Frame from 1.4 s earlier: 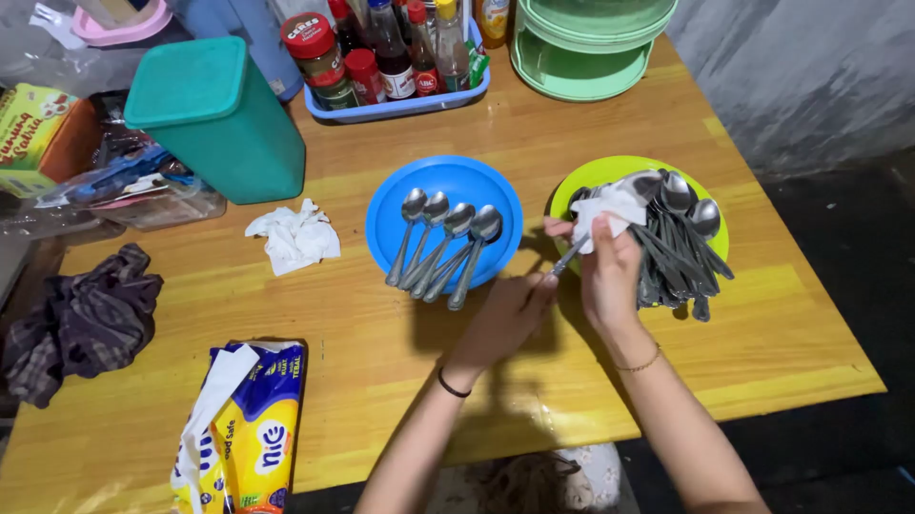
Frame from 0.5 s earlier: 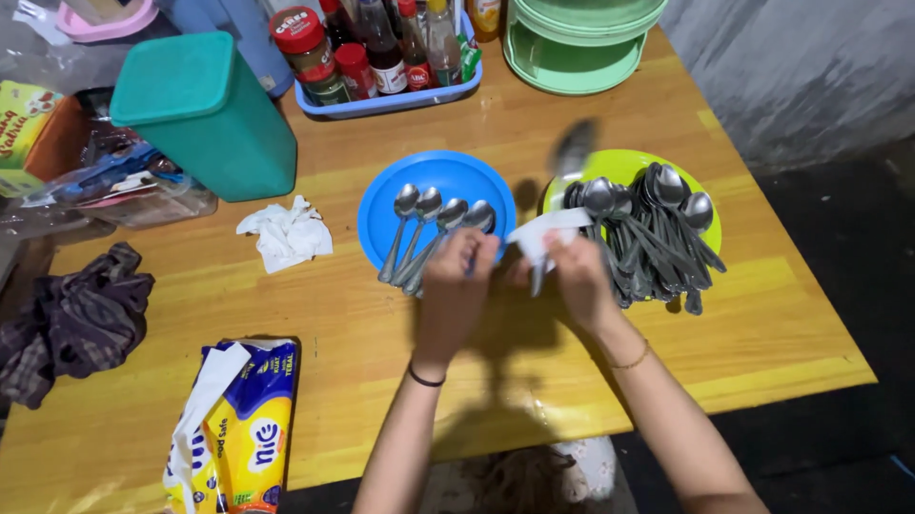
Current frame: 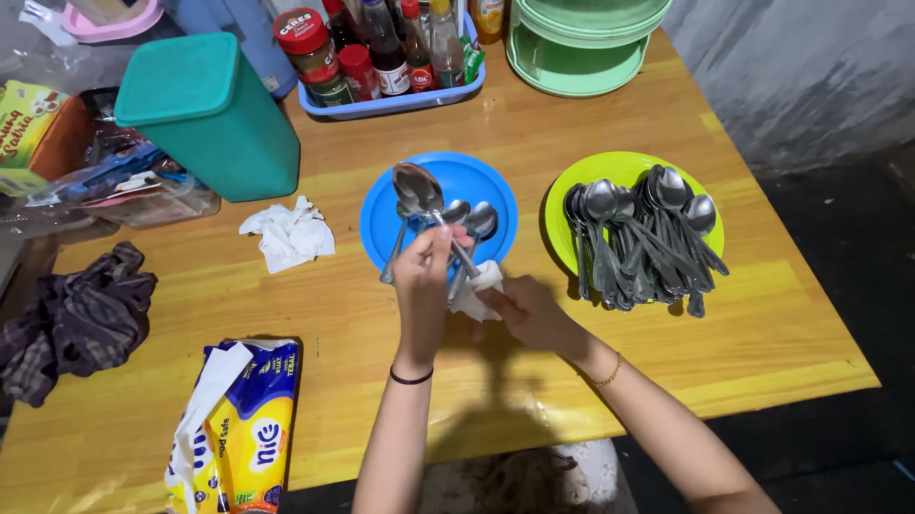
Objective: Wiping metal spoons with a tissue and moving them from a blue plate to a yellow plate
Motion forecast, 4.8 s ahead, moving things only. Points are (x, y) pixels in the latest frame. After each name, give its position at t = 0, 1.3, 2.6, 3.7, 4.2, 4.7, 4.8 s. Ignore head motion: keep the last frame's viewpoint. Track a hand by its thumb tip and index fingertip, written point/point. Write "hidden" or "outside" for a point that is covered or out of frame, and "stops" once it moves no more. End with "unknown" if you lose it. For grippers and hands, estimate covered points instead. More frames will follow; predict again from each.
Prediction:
white tissue: (478, 290) (561, 229) (735, 205) (589, 207) (547, 236) (554, 234) (544, 238)
metal spoon: hidden hidden (577, 241) (511, 229) (514, 242) (541, 260) (533, 252)
left hand: (445, 227)/(465, 227) (428, 248)/(423, 262) (589, 227)/(579, 213) (505, 245)/(518, 253) (510, 260)/(523, 265) (537, 275)/(536, 303) (533, 271)/(534, 298)
right hand: (462, 294)/(500, 326) (564, 220)/(534, 240) (735, 214)/(728, 215) (582, 213)/(607, 196) (556, 245)/(552, 232) (563, 233)/(551, 230) (560, 235)/(553, 248)

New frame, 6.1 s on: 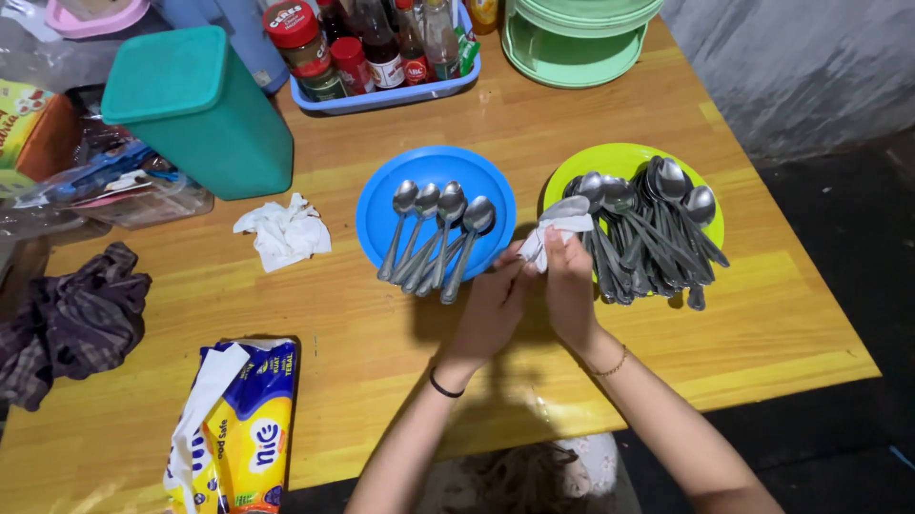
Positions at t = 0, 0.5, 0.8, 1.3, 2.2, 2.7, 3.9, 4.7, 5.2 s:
white tissue: (555, 233) (576, 225) (555, 231) (570, 238) (572, 228) (570, 231) (564, 238) (493, 297) (627, 206)
metal spoon: (535, 250) (545, 257) (532, 248) (545, 267) (549, 260) (545, 261) (581, 210) (443, 240) (433, 221)
left hand: (535, 264)/(525, 299) (540, 275)/(530, 307) (541, 257)/(537, 284) (547, 278)/(544, 304) (543, 275)/(534, 303) (542, 275)/(536, 303) (515, 259)/(518, 268) (440, 227)/(460, 234) (433, 227)/(439, 235)
right hand: (560, 224)/(550, 246) (585, 219)/(575, 242) (555, 219)/(542, 236) (578, 219)/(570, 264) (569, 211)/(566, 223) (578, 200)/(551, 235) (557, 216)/(549, 258) (474, 284)/(494, 311) (636, 192)/(606, 201)

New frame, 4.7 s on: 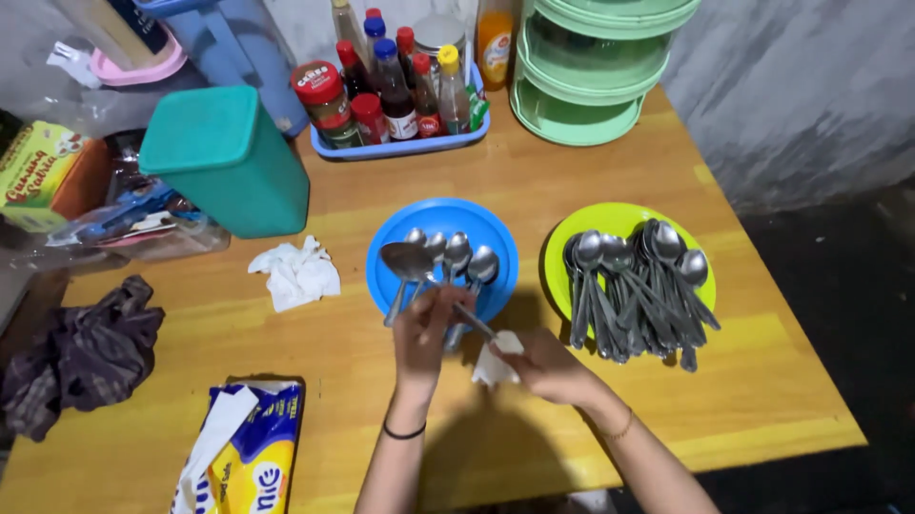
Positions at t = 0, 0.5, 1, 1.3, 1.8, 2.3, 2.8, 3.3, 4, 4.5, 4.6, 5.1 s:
white tissue: (497, 358) (626, 276) (730, 286) (740, 288) (726, 281) (696, 252) (569, 257) (532, 248) (575, 250) (549, 264) (540, 268) (575, 258)
metal spoon: (452, 301) (442, 276) (449, 286) stops
metal spoon: (586, 286) (586, 286) (586, 286) (586, 286) (586, 286) (583, 269) (515, 273) (495, 266) (549, 290) (534, 291) (529, 290) (548, 295)
left hand: (450, 288)/(468, 294) (442, 283)/(447, 290) (449, 296)/(449, 309) (528, 271)/(543, 293) (594, 275)/(567, 276) (585, 262)/(579, 266) (514, 282)/(519, 286) (503, 278)/(503, 284) (547, 303)/(547, 319) (542, 301)/(538, 321) (540, 297)/(533, 316) (546, 303)/(547, 321)
right hand: (480, 345)/(497, 371) (634, 263)/(606, 268) (746, 296)/(740, 290) (753, 298)/(747, 285) (723, 275)/(733, 275) (700, 251)/(719, 254) (583, 260)/(575, 237) (559, 257)/(559, 260) (590, 246)/(575, 254) (566, 247)/(552, 260) (539, 253)/(528, 269) (597, 251)/(581, 269)

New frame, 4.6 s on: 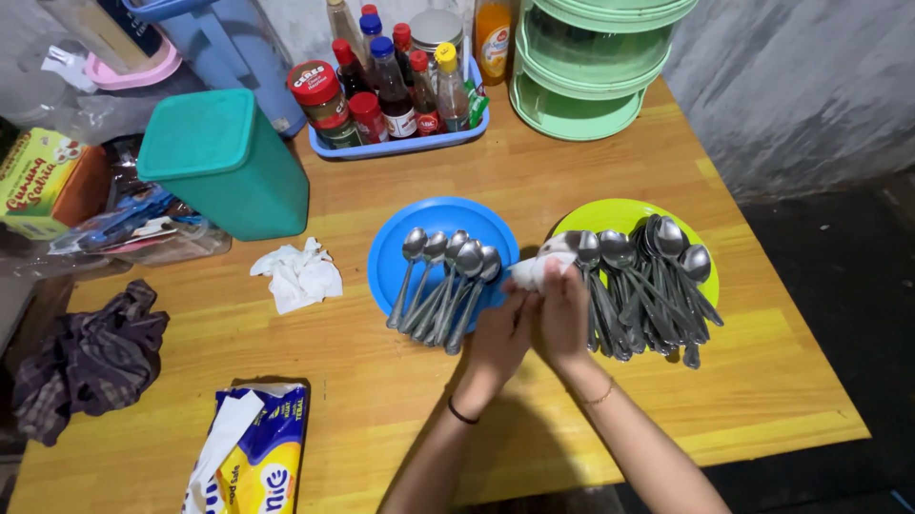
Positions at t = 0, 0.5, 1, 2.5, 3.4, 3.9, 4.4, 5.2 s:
white tissue: (539, 270) (574, 259) (552, 263) (565, 262) (551, 265) (559, 264) (508, 308) (504, 300)
metal spoon: (528, 293) (547, 297) (536, 294) (544, 296) (538, 279) (552, 270) (503, 294) (396, 266)
left hand: (539, 299)/(533, 318) (545, 305)/(546, 323) (535, 300)/(538, 328) (540, 298)/(541, 329) (536, 296)/(528, 324) (531, 294)/(530, 326) (487, 289)/(498, 282) (396, 262)/(407, 254)
right hand: (537, 255)/(527, 270) (596, 252)/(580, 271) (570, 247)/(557, 259) (560, 249)/(561, 251) (543, 248)/(526, 268) (558, 250)/(532, 264) (484, 304)/(511, 327) (493, 299)/(496, 314)

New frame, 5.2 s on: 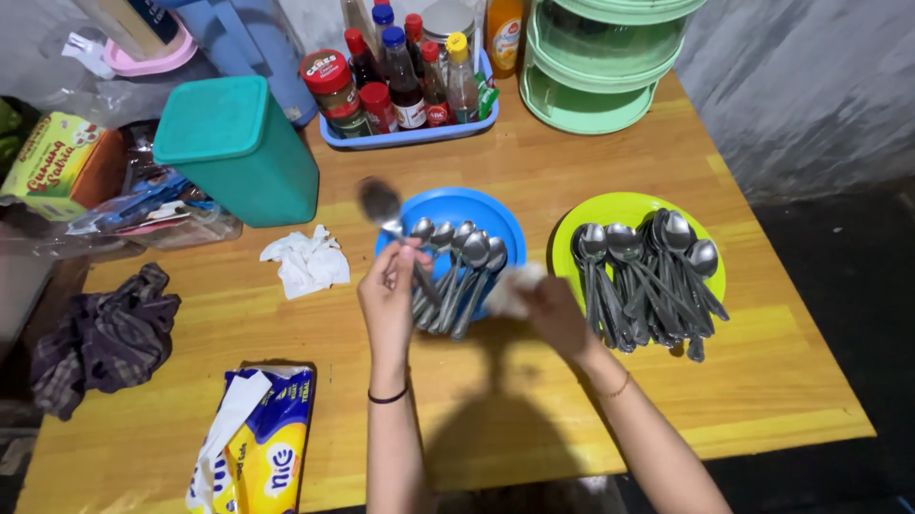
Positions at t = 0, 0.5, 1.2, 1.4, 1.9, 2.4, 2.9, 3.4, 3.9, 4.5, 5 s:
white tissue: (513, 290) (560, 257) (791, 250) (795, 249) (726, 236) (566, 242) (544, 263) (556, 245) (552, 250) (538, 258) (570, 248)
metal spoon: (407, 253) (460, 281) (468, 288) stops
metal spoon: (593, 280) (593, 280) (593, 280) (589, 272) (604, 243) (512, 273) (504, 274) (534, 284) (541, 274) (534, 274) (550, 285)
left hand: (407, 249)/(418, 241) (456, 280)/(462, 286) (638, 263)/(608, 279) (646, 265)/(616, 269) (605, 230)/(610, 224) (518, 274)/(522, 269) (511, 279)/(511, 274) (546, 294)/(536, 290) (538, 291)/(539, 319) (539, 298)/(534, 313) (548, 300)/(541, 324)
right hand: (501, 289)/(505, 304) (561, 238)/(551, 259) (807, 250)/(784, 238) (810, 245)/(788, 238) (723, 230)/(725, 227) (573, 246)/(575, 239) (546, 266)/(533, 248) (609, 219)/(558, 221) (572, 250)/(546, 255) (546, 252)/(537, 267) (584, 245)/(576, 244)

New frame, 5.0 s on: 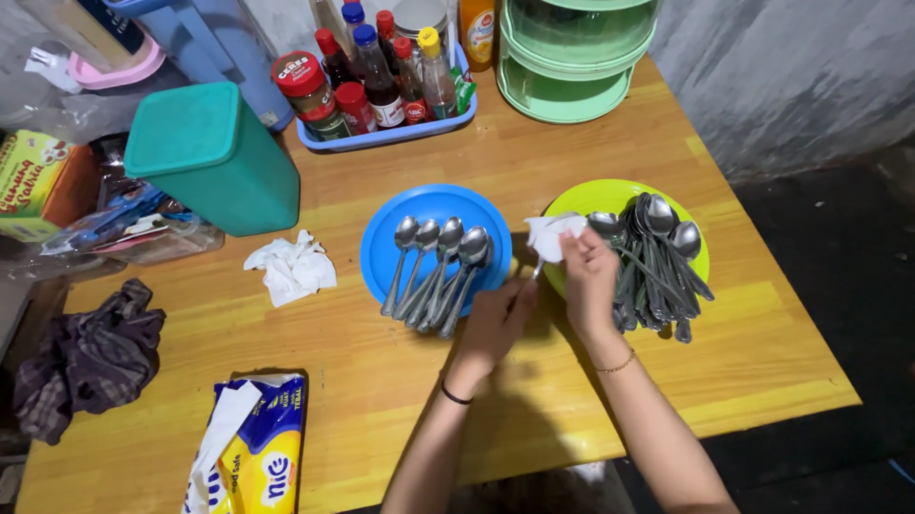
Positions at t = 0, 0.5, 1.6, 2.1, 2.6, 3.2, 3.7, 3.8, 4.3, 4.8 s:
white tissue: (555, 234) (565, 234) (553, 241) (536, 246) (570, 234) (566, 235) (525, 250) (529, 250) (554, 237) (520, 254)
metal spoon: (536, 271) (537, 274) (538, 268) (528, 267) (538, 271) (538, 272) (522, 260) (525, 260) (554, 249) (534, 236)
left hand: (535, 287)/(530, 312) (533, 286)/(530, 313) (534, 284)/(527, 315) (534, 280)/(528, 308) (530, 289)/(527, 315) (530, 287)/(527, 314) (520, 280)/(513, 310) (530, 277)/(521, 307) (527, 282)/(518, 317) (518, 273)/(509, 310)
right hand: (568, 230)/(560, 229) (577, 231)/(567, 229) (549, 224)/(547, 233) (541, 243)/(539, 255) (579, 220)/(567, 230) (562, 219)/(563, 226) (512, 233)/(506, 258) (537, 235)/(529, 256) (560, 221)/(545, 233) (523, 243)/(517, 269)

